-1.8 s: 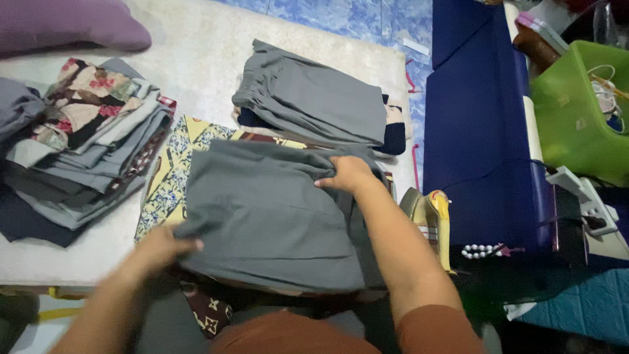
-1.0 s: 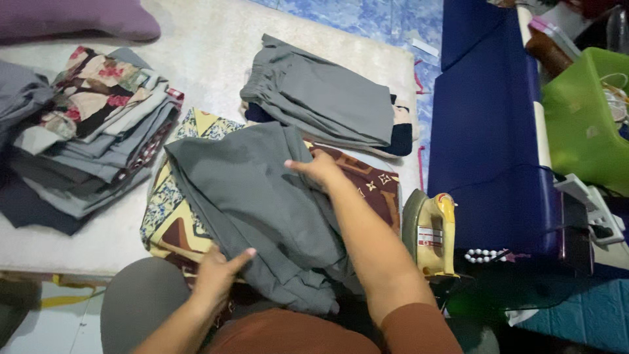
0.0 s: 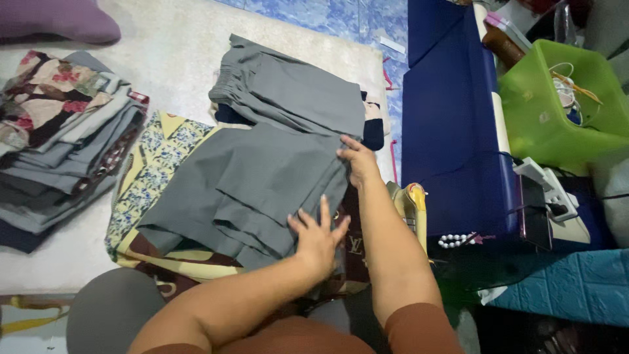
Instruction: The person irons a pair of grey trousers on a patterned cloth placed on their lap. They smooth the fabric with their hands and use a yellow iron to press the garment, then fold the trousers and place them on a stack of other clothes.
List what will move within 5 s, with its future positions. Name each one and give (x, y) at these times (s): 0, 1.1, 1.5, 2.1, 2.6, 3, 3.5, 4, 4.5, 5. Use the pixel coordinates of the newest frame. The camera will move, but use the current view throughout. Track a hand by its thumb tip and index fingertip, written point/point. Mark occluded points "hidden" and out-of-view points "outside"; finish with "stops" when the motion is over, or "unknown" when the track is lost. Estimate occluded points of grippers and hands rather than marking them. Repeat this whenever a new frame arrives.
dark grey trousers: (255, 195) (259, 196) (286, 176) (249, 96) (247, 197) (249, 198) (269, 196) (267, 197) (261, 202) (259, 201)
left hand: (337, 256)/(349, 214) (304, 212)/(306, 208) (279, 184)/(275, 178) (229, 127)/(226, 121) (244, 282)/(240, 270) (205, 240)/(159, 213) (199, 183)/(202, 180) (189, 199)/(160, 188) (225, 221)/(188, 186) (284, 250)/(283, 223)
right hand: (339, 153)/(341, 137) (362, 137)/(362, 128) (429, 126)/(426, 90) (396, 154)/(393, 123) (356, 205)/(363, 200) (340, 201)/(349, 190) (360, 208)/(358, 203) (356, 210)/(360, 202) (272, 251)/(285, 209) (302, 211)/(305, 198)

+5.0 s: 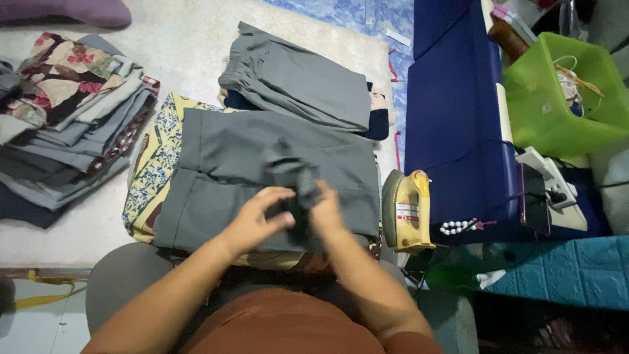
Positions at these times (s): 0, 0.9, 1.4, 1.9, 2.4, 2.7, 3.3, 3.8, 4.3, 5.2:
dark grey trousers: (267, 179) (308, 174) (308, 182) (280, 175) (273, 174) (271, 175) (281, 175) (301, 139) (302, 78) (323, 67)
left hand: (292, 223)/(291, 199) (256, 159)/(252, 153) (280, 263)/(290, 249) (180, 135)/(225, 145) (238, 168)/(220, 157) (236, 164)/(221, 155) (223, 192)/(199, 165) (246, 106)/(247, 96) (248, 74)/(212, 55) (209, 163)/(203, 142)
right hand: (307, 192)/(310, 180) (514, 175)/(513, 169) (512, 165)/(514, 162) (271, 235)/(253, 173) (343, 177)/(363, 160) (355, 173)/(373, 167) (349, 201)/(360, 176) (368, 145)/(369, 148) (372, 119)/(383, 115) (319, 190)/(332, 169)

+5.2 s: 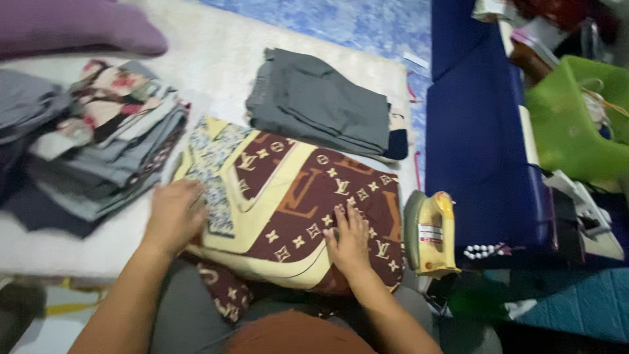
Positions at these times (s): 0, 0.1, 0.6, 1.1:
left hand: (207, 211)/(201, 189) (181, 213)/(175, 196) (181, 241)/(171, 208) (182, 229)/(171, 197)
right hand: (326, 230)/(339, 207) (321, 233)/(335, 209) (288, 238)/(298, 208) (283, 232)/(289, 206)

